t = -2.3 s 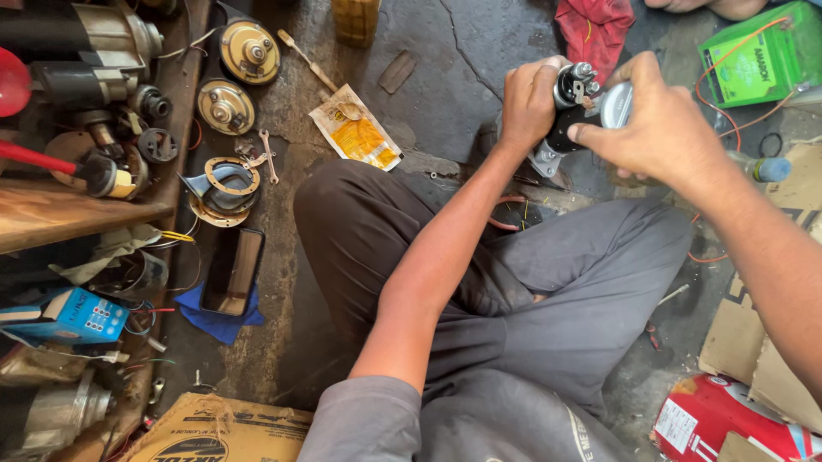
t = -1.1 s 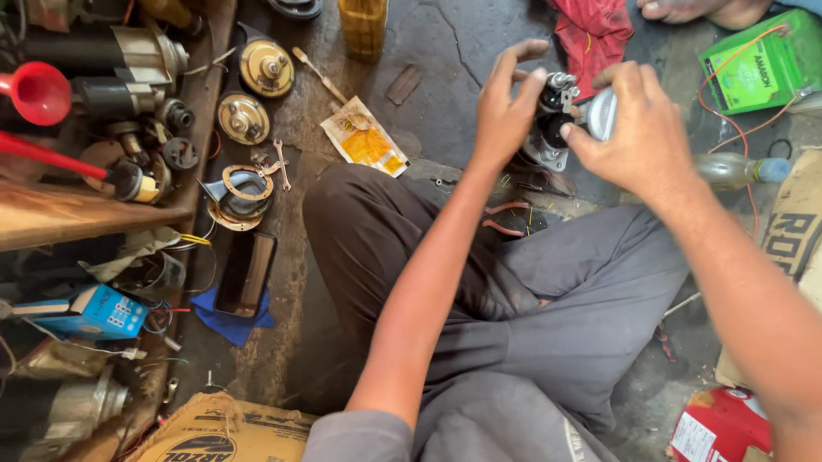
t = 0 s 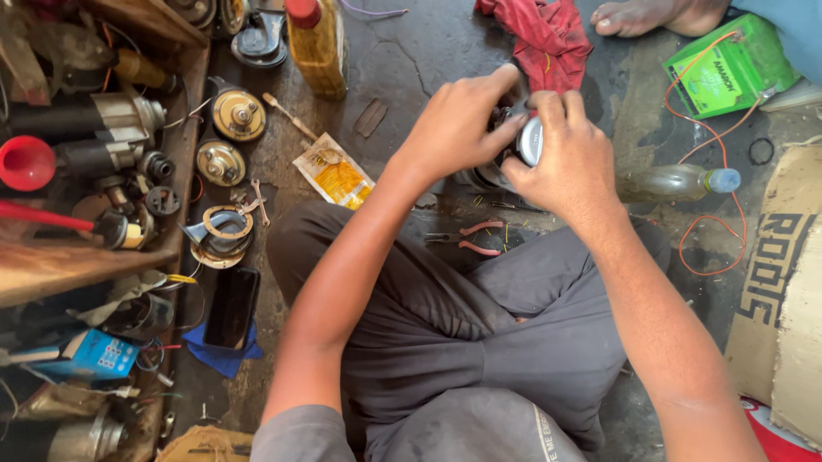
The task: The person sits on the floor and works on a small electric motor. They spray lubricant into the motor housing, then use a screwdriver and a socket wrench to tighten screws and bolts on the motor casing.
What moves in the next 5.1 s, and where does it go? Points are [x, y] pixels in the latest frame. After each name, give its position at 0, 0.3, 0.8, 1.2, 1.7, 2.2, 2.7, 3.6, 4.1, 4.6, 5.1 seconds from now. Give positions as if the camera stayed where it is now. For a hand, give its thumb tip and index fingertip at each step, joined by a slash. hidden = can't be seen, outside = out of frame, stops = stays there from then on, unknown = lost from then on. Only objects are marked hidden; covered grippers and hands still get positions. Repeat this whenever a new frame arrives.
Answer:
left hand: [519, 119]/[507, 95] [523, 115]/[506, 101] [525, 111]/[513, 97] [520, 119]/[508, 93] [517, 125]/[501, 107] [516, 126]/[506, 106] [511, 129]/[504, 101] [514, 131]/[507, 112] [510, 131]/[511, 111] [439, 82]/[430, 76] [457, 72]/[448, 77]
right hand: [512, 156]/[535, 103] [511, 155]/[538, 92] [514, 161]/[576, 106] [510, 163]/[589, 116] [508, 164]/[585, 116] [513, 165]/[585, 117] [513, 164]/[586, 117] [513, 164]/[587, 118] [512, 165]/[585, 119] [514, 163]/[571, 106] [516, 164]/[550, 101]

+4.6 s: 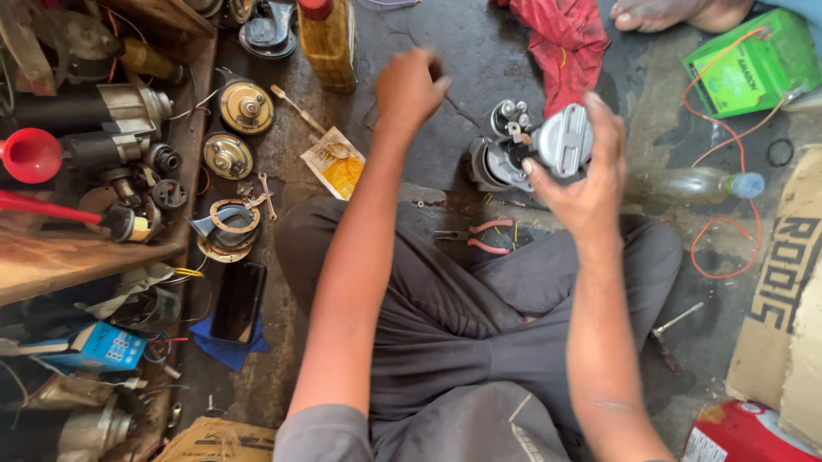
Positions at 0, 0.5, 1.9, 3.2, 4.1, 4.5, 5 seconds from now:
black and silver starter motor: [533, 148] [530, 153] [543, 147] [552, 138] [546, 139] [540, 142] [531, 148]
left hand: [452, 77]/[443, 71] [471, 66]/[461, 72] [509, 99]/[511, 94] [523, 93]/[530, 94] [506, 83]/[548, 93] [503, 83]/[533, 105] [506, 89]/[521, 88]
right hand: [529, 163]/[591, 106] [531, 165]/[570, 101] [520, 154]/[564, 109] [547, 145]/[593, 103] [556, 148]/[592, 108] [544, 149]/[584, 109] [531, 154]/[571, 110]

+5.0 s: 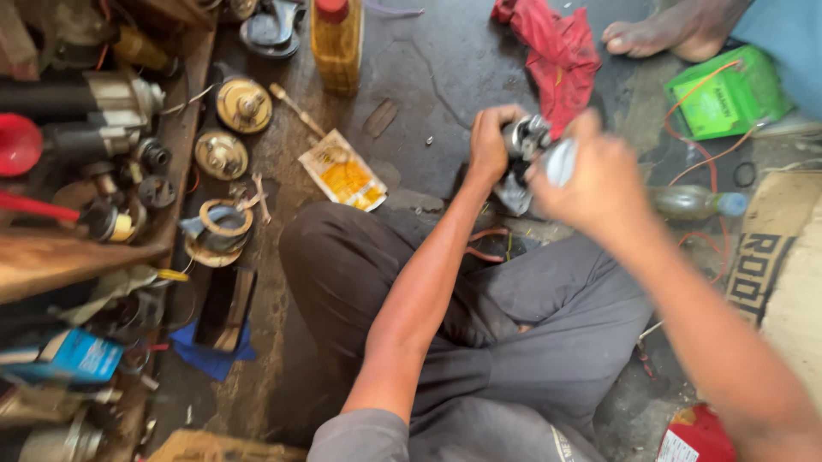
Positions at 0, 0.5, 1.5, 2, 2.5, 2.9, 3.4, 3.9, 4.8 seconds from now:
black and silver starter motor: [534, 160] [543, 155] [541, 162] [540, 167] [536, 168] [534, 172] [536, 168] [531, 171] [526, 176]
left hand: [510, 102]/[523, 102] [506, 105]/[524, 111] [502, 115]/[527, 127] [509, 117]/[530, 123] [510, 121]/[526, 125] [505, 125]/[523, 130] [503, 132]/[522, 140] [505, 126]/[524, 135] [495, 131]/[514, 137]
right hand: [538, 167]/[578, 127] [536, 161]/[575, 130] [538, 175]/[579, 137] [542, 172]/[588, 135] [536, 171]/[584, 141] [533, 185]/[554, 148] [531, 173]/[559, 144] [529, 177]/[555, 147] [535, 105]/[591, 38]

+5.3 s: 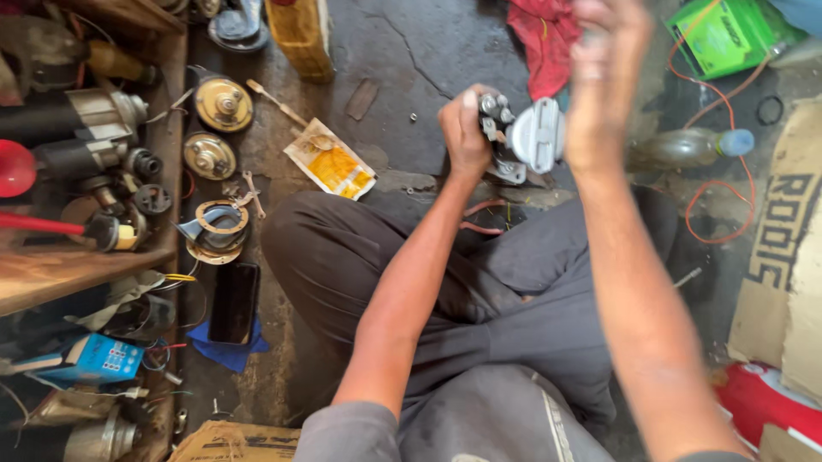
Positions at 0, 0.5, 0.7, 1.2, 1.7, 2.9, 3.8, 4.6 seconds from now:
black and silver starter motor: [521, 136] [552, 108] [570, 93] [521, 125] [486, 146] [431, 87] [463, 107] [477, 116]
red-handled pliers: [479, 217] [479, 217] [479, 217] [479, 217] hidden [532, 206] [510, 227] [507, 236]
left hand: [469, 94]/[495, 103] [502, 66]/[487, 30] [504, 36]/[506, 2] [454, 34]/[501, 53] [450, 32]/[503, 83] [457, 29]/[475, 16] [487, 32]/[511, 28] [438, 21]/[468, 16]
right hand: [579, 58]/[606, 12] [549, 195]/[528, 172] [553, 177]/[526, 157] [520, 178]/[482, 160] [529, 178]/[498, 161] [520, 231]/[528, 222] [496, 239]/[496, 208] [490, 231]/[492, 216]

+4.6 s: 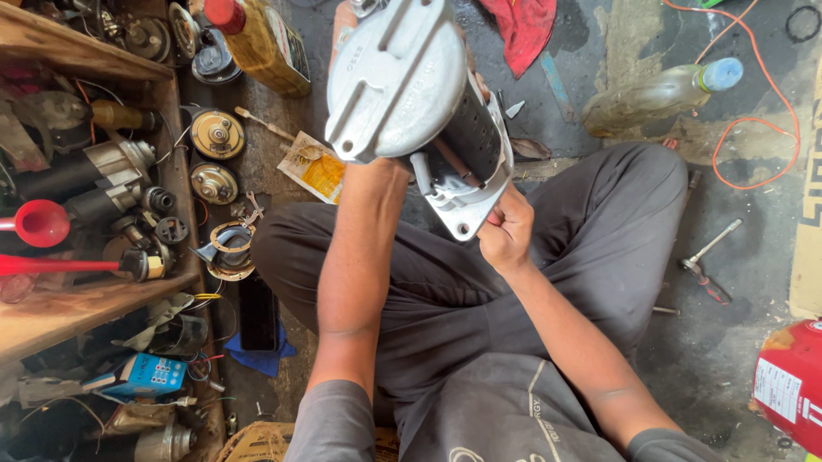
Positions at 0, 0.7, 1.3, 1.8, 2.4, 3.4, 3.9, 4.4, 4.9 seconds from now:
black and silver starter motor: [421, 103] [450, 110] [455, 109] [490, 98] [483, 109] [504, 102] [480, 115] [470, 115] [468, 116]
red-handled pliers: [495, 217] hidden hidden [443, 206] stops
left hand: [357, 18]/[387, 6] [424, 33]/[423, 31] [414, 34]/[427, 28] [416, 39]/[429, 29] [455, 55]/[474, 47] [443, 61]/[473, 64] [445, 79]/[472, 80] [443, 79]/[474, 85] [465, 109]/[476, 86]
right hand: [476, 215]/[475, 199] [474, 222]/[468, 208] [475, 223]/[465, 202] [475, 234]/[472, 211] [493, 66]/[509, 77] outside [460, 139]/[460, 104] [456, 113]/[463, 115] [453, 127]/[452, 93]

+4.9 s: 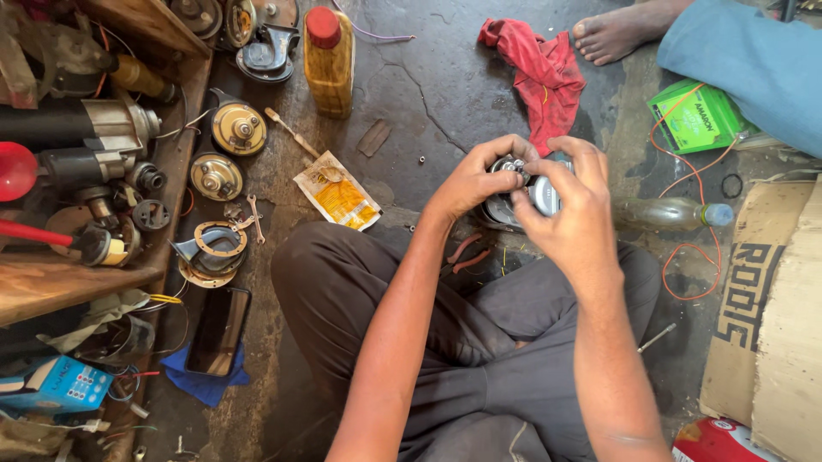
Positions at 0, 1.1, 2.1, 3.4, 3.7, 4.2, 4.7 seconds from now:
left hand: [517, 181]/[530, 165] [512, 189]/[525, 173] [497, 175]/[526, 150] [500, 166]/[524, 159] stops
right hand: [518, 196]/[532, 169] [418, 165]/[423, 138] [529, 179]/[535, 166] stops

